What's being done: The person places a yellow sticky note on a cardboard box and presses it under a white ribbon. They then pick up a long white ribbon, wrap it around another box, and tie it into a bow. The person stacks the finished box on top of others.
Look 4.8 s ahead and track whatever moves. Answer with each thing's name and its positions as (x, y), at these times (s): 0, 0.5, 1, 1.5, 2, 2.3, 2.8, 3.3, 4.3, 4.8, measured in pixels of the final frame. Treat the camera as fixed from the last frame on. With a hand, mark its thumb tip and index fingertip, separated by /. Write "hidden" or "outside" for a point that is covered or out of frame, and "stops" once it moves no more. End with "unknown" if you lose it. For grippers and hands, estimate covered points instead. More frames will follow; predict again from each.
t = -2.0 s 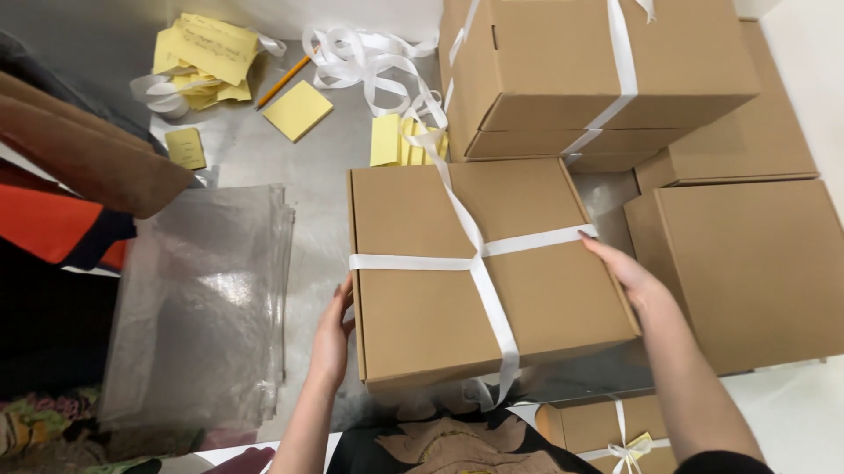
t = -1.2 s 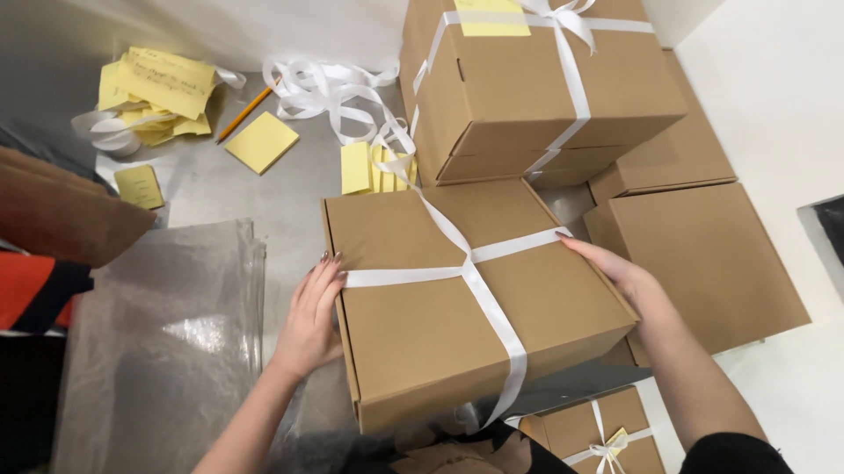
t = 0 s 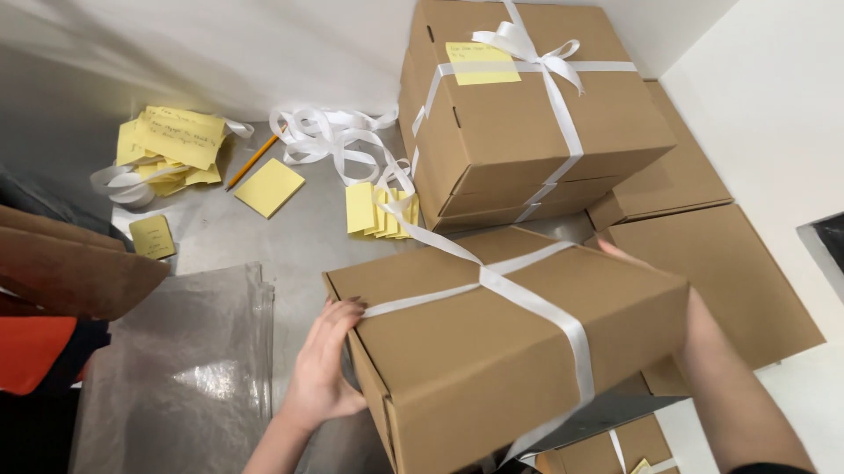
brown cardboard box: (504, 336) (492, 308) (491, 277) (469, 250) (458, 182) (459, 168) (465, 152) (467, 144) (401, 177) (384, 221)
long white ribbon: (485, 275) (521, 251) (564, 259) (534, 306) (572, 282) (580, 251) (554, 225) (554, 210) (519, 235) (510, 250)
left hand: (392, 385)/(359, 317) (380, 362)/(341, 297) (390, 348)/(342, 285) (393, 324)/(333, 252) (357, 285)/(313, 218) (354, 259)/(292, 177) (358, 269)/(279, 174) (365, 268)/(281, 172) (281, 307)/(198, 212) (296, 311)/(254, 266)
right hand: (587, 250)/(563, 271) (586, 220)/(558, 230) (605, 228)/(570, 222) (651, 243)/(600, 223) (668, 272)/(641, 243) (506, 284)/(512, 260) (471, 267)/(468, 247) (463, 262)/(462, 259) (485, 308)/(496, 339) (534, 392)/(553, 438)

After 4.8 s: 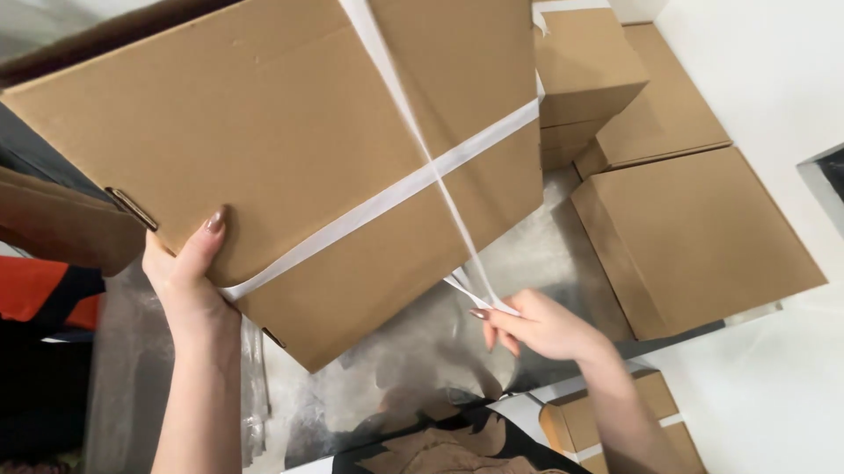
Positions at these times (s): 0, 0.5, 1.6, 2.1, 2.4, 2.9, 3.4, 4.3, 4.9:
brown cardboard box: (316, 151) (374, 221) (396, 289) (400, 292) (398, 278) stops
long white ribbon: (437, 172) (445, 225) (402, 281) (396, 279) (391, 281) (399, 299) (424, 347) (394, 326) (387, 299)
left hand: (221, 221)/(193, 191) (267, 250)/(264, 240) (293, 282)/(302, 283) (297, 283)/(293, 315) (331, 301)/(316, 254) (427, 313)/(432, 316) (406, 368)/(435, 352) (389, 366)/(409, 362) (384, 354)/(402, 355)
right hand: (480, 314)/(497, 354) (499, 373)/(526, 413) (410, 375)/(452, 402) (407, 361)/(451, 394) (402, 368)/(444, 398) (464, 390)/(492, 404) (553, 363)/(566, 369) (590, 234)/(561, 228) unknown

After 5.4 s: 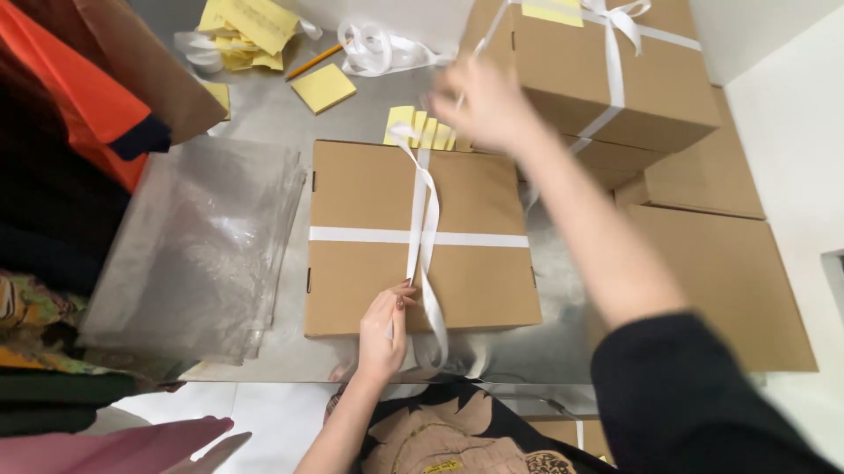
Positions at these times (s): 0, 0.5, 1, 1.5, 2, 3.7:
long white ribbon: (422, 240) (419, 236) (426, 217) (420, 217) (432, 223) (460, 226)
left hand: (397, 297)/(414, 308) (375, 262)/(404, 288) (367, 114)/(410, 167) (417, 168)/(383, 127) (421, 231)/(416, 230) (453, 216)/(439, 217)
right hand: (434, 101)/(439, 90) (424, 234)/(433, 236) (441, 207)/(449, 186) (455, 82)/(437, 128) outside/(469, 55) outside

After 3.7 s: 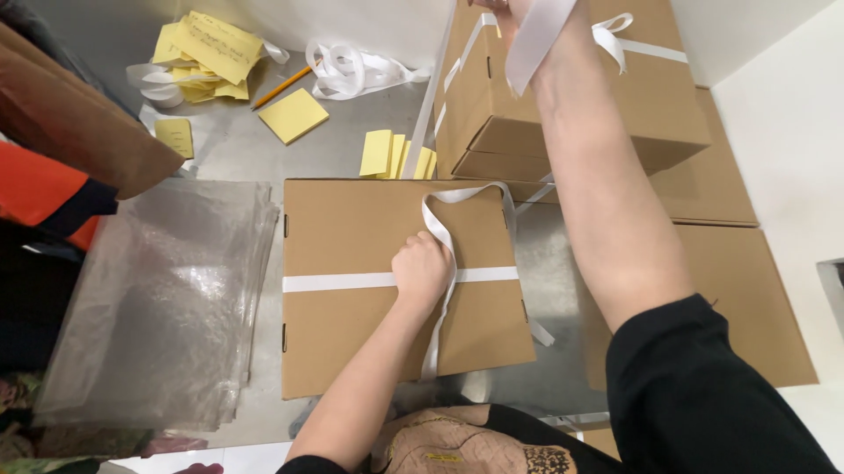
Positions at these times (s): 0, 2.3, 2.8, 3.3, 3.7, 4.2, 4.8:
long white ribbon: (448, 263) (385, 293) (366, 297) (344, 297) (343, 280) stops
left hand: (441, 249)/(426, 251) (359, 150)/(401, 182) (342, 184)/(373, 200) (330, 241)/(347, 243) (330, 244)/(347, 245) (329, 231)/(351, 238) (327, 232)/(351, 241)

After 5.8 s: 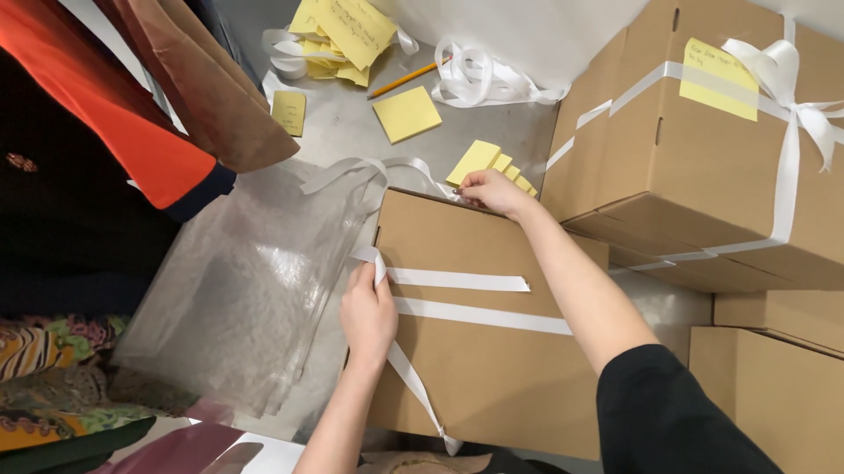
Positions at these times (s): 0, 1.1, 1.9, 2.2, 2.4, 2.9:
brown cardboard box: (477, 320) (477, 320) (477, 320) (471, 320) (475, 324) (496, 384)
long white ribbon: (400, 292) (392, 296) (368, 301) (365, 307) (369, 312) (376, 356)
left hand: (378, 278)/(386, 289) (371, 302)/(393, 321) (360, 429)/(364, 415) (358, 450)/(371, 462) (363, 458)/(380, 455) (377, 403)/(385, 403)
right hand: (464, 194)/(460, 195) (467, 174)/(469, 174) (470, 173)/(476, 183) (481, 206)/(484, 209) (485, 222)/(486, 223) (493, 268)/(490, 266)

